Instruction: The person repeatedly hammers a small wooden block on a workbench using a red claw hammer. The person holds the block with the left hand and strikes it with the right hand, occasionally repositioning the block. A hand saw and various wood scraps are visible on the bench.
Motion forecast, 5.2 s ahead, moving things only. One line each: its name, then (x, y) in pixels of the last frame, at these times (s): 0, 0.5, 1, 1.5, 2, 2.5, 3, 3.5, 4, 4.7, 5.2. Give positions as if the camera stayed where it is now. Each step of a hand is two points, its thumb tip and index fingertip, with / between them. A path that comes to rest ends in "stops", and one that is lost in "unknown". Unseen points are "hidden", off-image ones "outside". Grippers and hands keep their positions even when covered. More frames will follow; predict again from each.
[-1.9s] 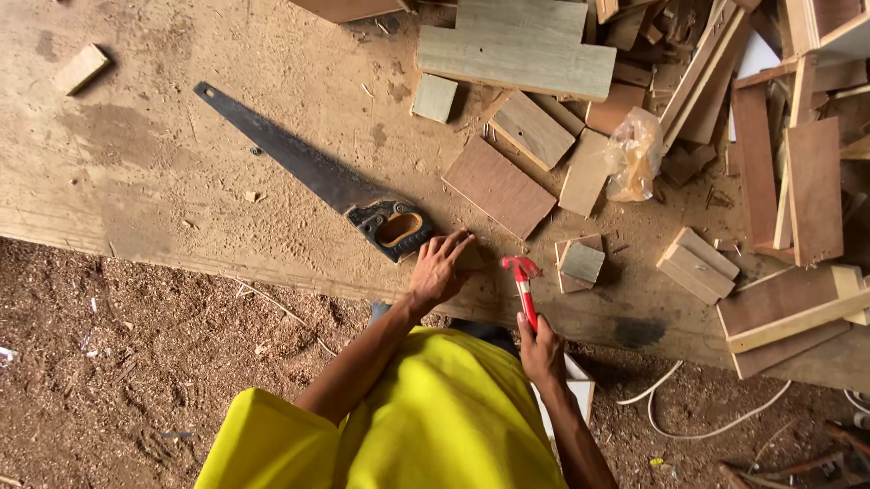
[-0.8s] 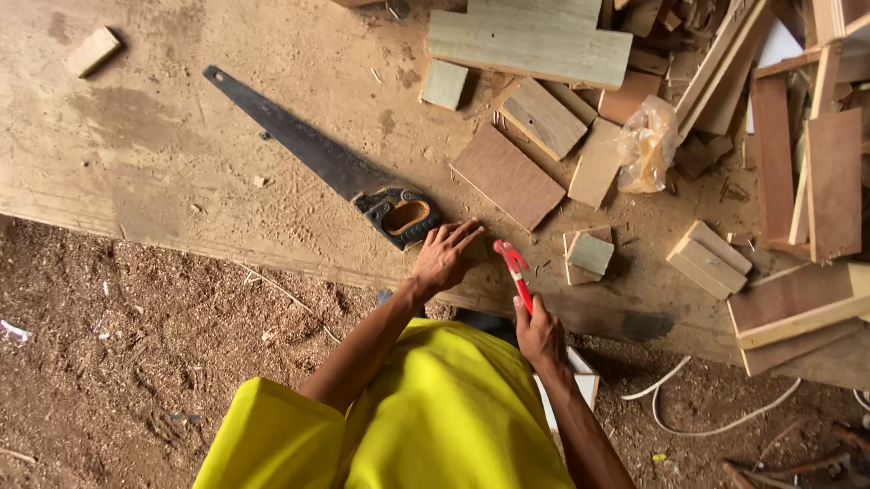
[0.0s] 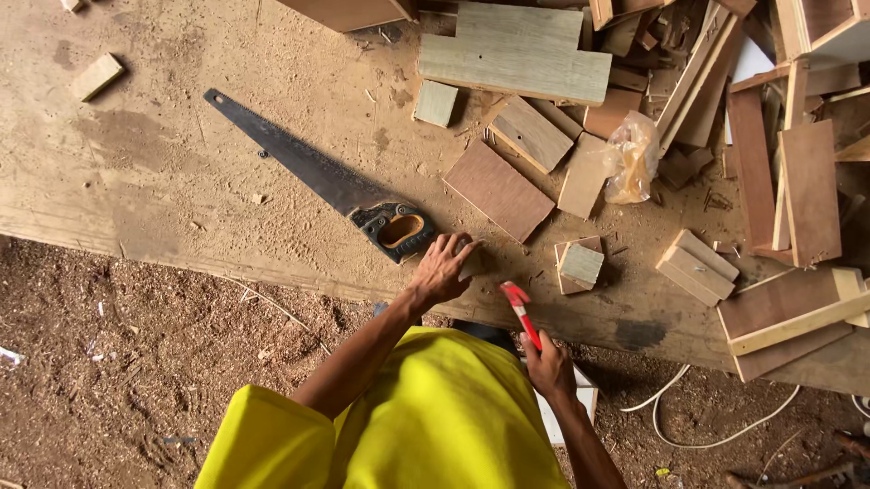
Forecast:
red claw hammer: (523, 315) (531, 299) (511, 309) (504, 314) (516, 315) (517, 313) (546, 301) (533, 298) (537, 284) (497, 276) (496, 276)
left hand: (471, 284)/(478, 237) (480, 281)/(476, 233) (484, 280)/(478, 230) (484, 285)/(478, 236) (481, 280)/(476, 233) (481, 280)/(477, 232) (490, 279)/(485, 260) (475, 260)/(480, 255) (467, 256)/(474, 235) stops
right hand: (525, 339)/(534, 346) (528, 323)/(536, 331) (516, 331)/(525, 337) (515, 337)/(523, 341) (520, 334)/(529, 330) (521, 336)/(529, 338) (537, 327)/(544, 341) (525, 324)/(530, 342) (526, 314)/(538, 328) (493, 298)/(503, 307) (495, 301)/(504, 306)

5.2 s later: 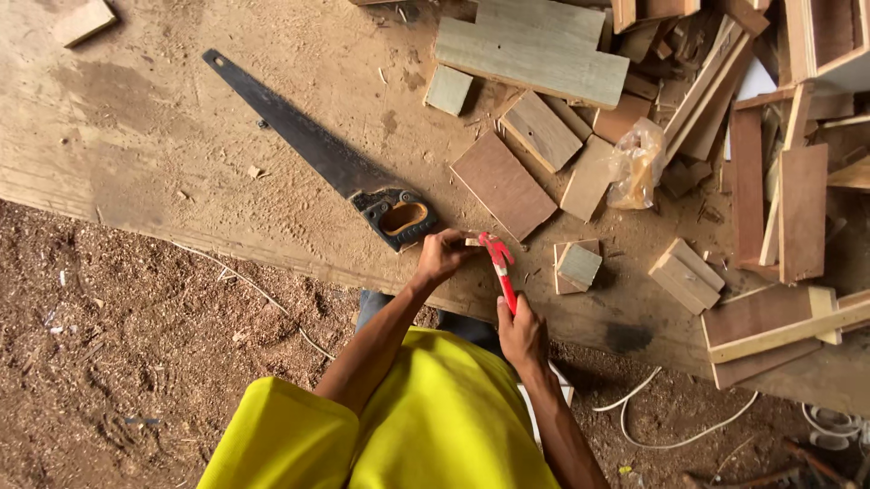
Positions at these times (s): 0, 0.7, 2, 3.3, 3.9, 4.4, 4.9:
red claw hammer: (502, 272) (526, 273) (529, 273) (534, 273) (544, 270) (537, 267) (542, 272)
small square wooden block: (474, 243) (485, 244) (494, 243) (497, 247) (505, 242) stops
left hand: (476, 245)/(477, 232) (477, 248)/(475, 234) (479, 253)/(486, 238) (479, 254)/(484, 237) (497, 251)/(501, 235) (485, 247)/(495, 235) (493, 246)/(492, 235)
right hand: (500, 297)/(508, 303) (517, 302)/(523, 307) (526, 301)/(526, 308) (534, 297)/(523, 313) (550, 293)/(534, 317) stops

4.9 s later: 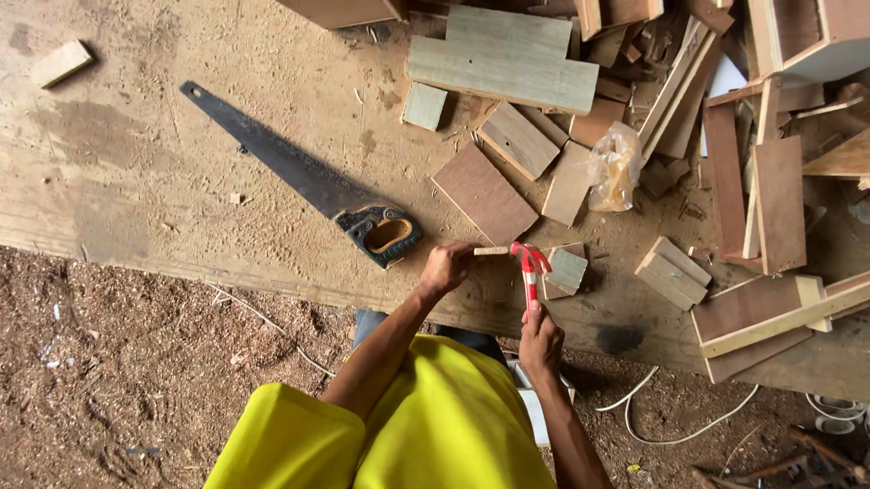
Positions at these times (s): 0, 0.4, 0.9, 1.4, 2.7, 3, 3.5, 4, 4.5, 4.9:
red claw hammer: (530, 278) (530, 280) (524, 282) (495, 278) (568, 340) (585, 348) (573, 291) (448, 255) (480, 178) (479, 178)
small square wooden block: (491, 251) (491, 252) (478, 256) (464, 254) (563, 256) (558, 249) stops
left hand: (481, 255)/(480, 244) (476, 257)/(481, 246) (468, 263)/(468, 250) (470, 261)/(467, 245) (555, 262)/(542, 249) (544, 247)/(532, 250) (504, 253)/(521, 243) (473, 282)/(478, 280) (431, 127)/(407, 83) (445, 134)/(412, 76)
right hand: (535, 302)/(524, 321) (537, 301)/(522, 324) (536, 304)/(517, 328) (507, 305)/(504, 311) (550, 366)/(564, 357) (566, 369)/(573, 368) (572, 321)/(552, 330) (473, 268)/(484, 260) (483, 203)/(488, 215) (485, 202)/(487, 214)

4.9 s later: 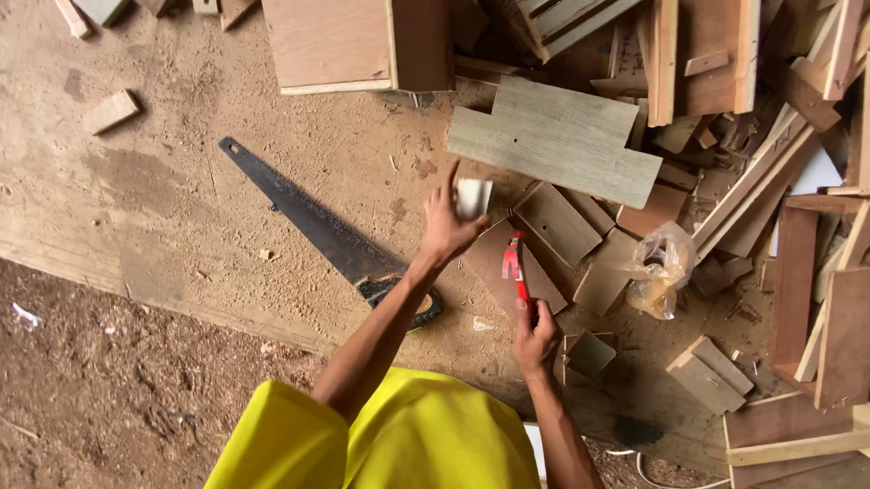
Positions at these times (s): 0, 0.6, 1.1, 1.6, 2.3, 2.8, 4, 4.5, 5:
red claw hammer: (518, 272) (553, 349) (542, 370) (567, 401) (539, 403) (545, 404) (539, 408) (548, 400) (568, 407)
small pale green wooden block: (472, 198) (502, 327) (491, 318) (490, 320) (504, 353) (505, 352) (508, 358) (507, 360) (505, 350)
left hand: (485, 226)/(455, 164) (502, 334)/(501, 337) (494, 348)/(490, 332) (488, 332)/(486, 316) (496, 360)/(500, 346) (491, 363)/(497, 353) (493, 371)/(496, 363) (487, 366)/(492, 358) (499, 360)/(505, 347)
right hand: (521, 302)/(523, 309) (548, 379)/(539, 383) (530, 406)/(525, 419) (551, 428)/(548, 445) (530, 434)/(536, 438) (536, 434)/(543, 437) (536, 440)/(542, 438) (533, 429)/(543, 430) (553, 434)/(551, 442)

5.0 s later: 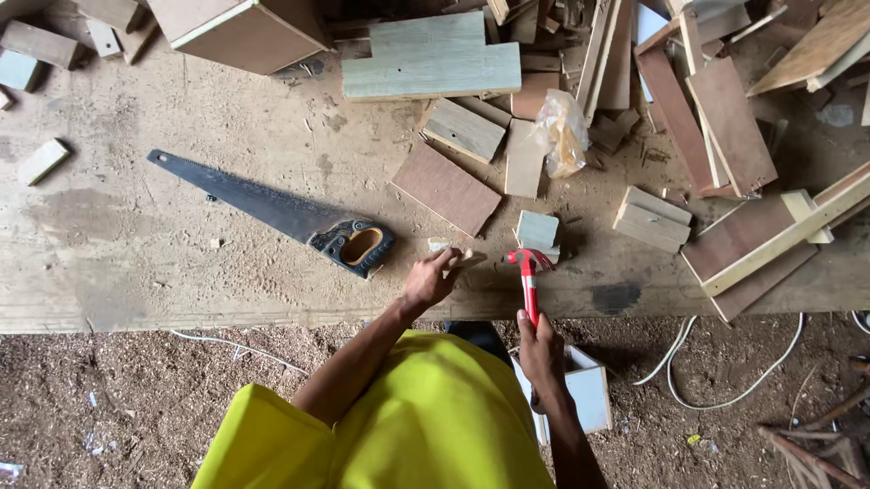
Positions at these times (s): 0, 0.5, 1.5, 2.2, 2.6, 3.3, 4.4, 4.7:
red claw hammer: (529, 284) (500, 284) (489, 278) (526, 286) (530, 300) (512, 309) (512, 294) (509, 293)
left hand: (458, 269)/(459, 254) (459, 267)/(461, 257) (462, 274)/(460, 265) (452, 292)/(464, 261) (468, 297)/(473, 257) stops
right hand: (522, 310)/(526, 324) (500, 313)/(509, 322) (491, 311)/(504, 314) (523, 312)/(531, 323) (524, 332)/(529, 336) (512, 336)/(520, 338) (515, 326)/(523, 332) (513, 325)/(522, 332)

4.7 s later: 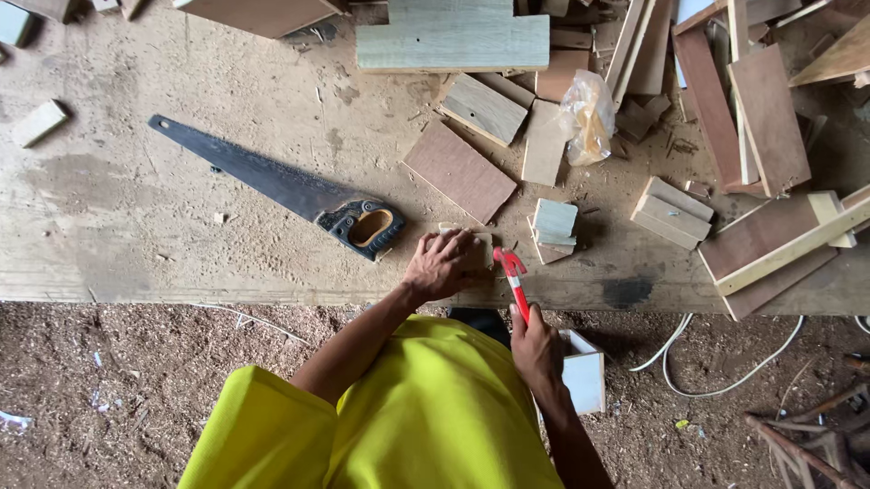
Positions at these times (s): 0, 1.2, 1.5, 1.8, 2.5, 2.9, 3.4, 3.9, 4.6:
red claw hammer: (515, 283) (517, 287) (521, 280) (516, 283) (527, 290) (521, 279) (522, 263) (531, 269) (536, 267)
left hand: (479, 285)/(481, 244) (479, 288)/(478, 242) (478, 286)/(477, 242) (478, 286)/(479, 243) (467, 276)/(474, 243) (484, 258)/(481, 236) (482, 249)/(485, 234) stops
right hand: (518, 315)/(526, 322) (517, 315)/(525, 322) (520, 313)/(527, 321) (516, 317)/(525, 322) (527, 315)/(534, 326) (521, 306)/(528, 323) (522, 281)/(534, 286) (530, 295)/(540, 307) (530, 293)/(536, 307)

